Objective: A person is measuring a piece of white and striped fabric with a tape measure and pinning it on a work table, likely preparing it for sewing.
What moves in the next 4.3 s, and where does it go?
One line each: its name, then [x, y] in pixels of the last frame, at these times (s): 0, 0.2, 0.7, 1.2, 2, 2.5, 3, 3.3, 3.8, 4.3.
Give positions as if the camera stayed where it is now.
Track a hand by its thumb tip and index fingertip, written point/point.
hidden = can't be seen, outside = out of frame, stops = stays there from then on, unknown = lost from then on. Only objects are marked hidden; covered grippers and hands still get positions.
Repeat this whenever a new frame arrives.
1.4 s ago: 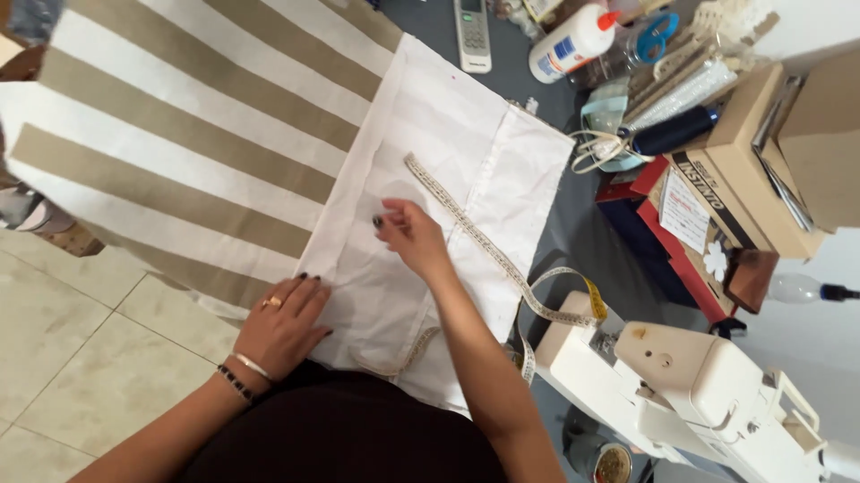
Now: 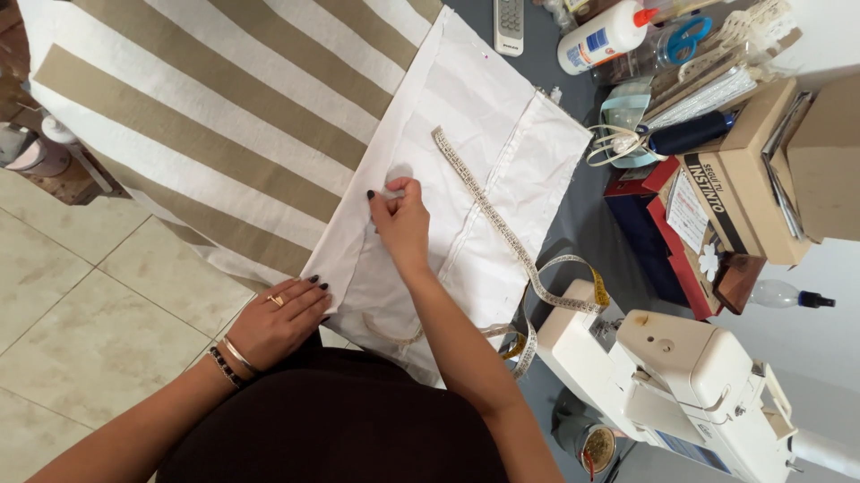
left hand: [325, 317]/[328, 302] [324, 315]/[327, 301] [319, 316]/[322, 302] [322, 321]/[325, 305] [340, 226]/[354, 207] [332, 254]/[347, 232] [321, 287]/[337, 270] [321, 286]/[340, 269] [367, 271]/[368, 222] [367, 276]/[363, 222]
right hand: [373, 195]/[387, 194] [368, 187]/[357, 171] [383, 131]/[373, 112] [331, 241]/[323, 213] [307, 331]/[295, 314] [477, 210]/[486, 194] [465, 216]/[460, 199] [410, 236]/[404, 228] stops

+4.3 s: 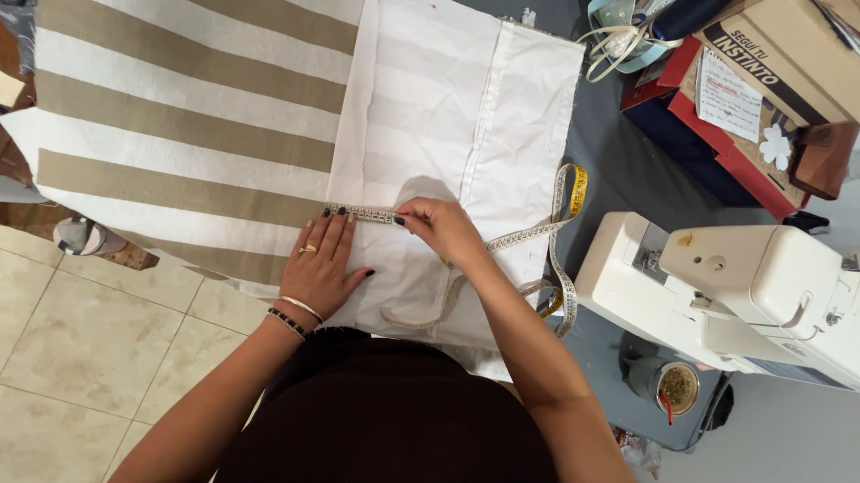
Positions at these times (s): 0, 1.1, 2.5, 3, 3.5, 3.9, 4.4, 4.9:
white and yellow tape measure: [527, 233] [529, 240] [517, 239] [511, 272] [513, 327] [502, 338] [503, 326] [507, 331]
left hand: [372, 270]/[351, 219] [370, 264]/[350, 216] [361, 258]/[346, 215] [338, 278]/[338, 246] [314, 337]/[324, 311] [306, 336]/[323, 315] [302, 339]/[321, 314] [312, 331]/[321, 310]
right hand: [401, 220]/[396, 214] [560, 240]/[552, 238] [553, 243]/[552, 237] [551, 286]/[544, 278] [541, 338]/[533, 328] [557, 354]/[551, 343] [540, 336]/[538, 324] [539, 334]/[537, 326]

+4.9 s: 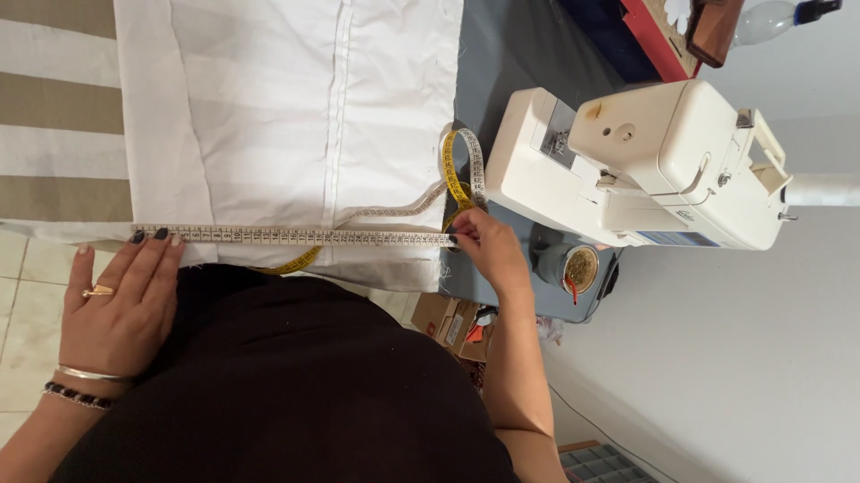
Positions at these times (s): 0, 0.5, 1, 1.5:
white and yellow tape measure: [423, 239] [426, 235] [391, 247] [507, 216]
left hand: [170, 272]/[178, 243] [182, 264]/[185, 240] [181, 222]/[201, 228] [26, 3]/outside
right hand: [456, 237]/[454, 229] [461, 236]/[458, 238] [409, 262]/[415, 228] [593, 276]/[602, 257]

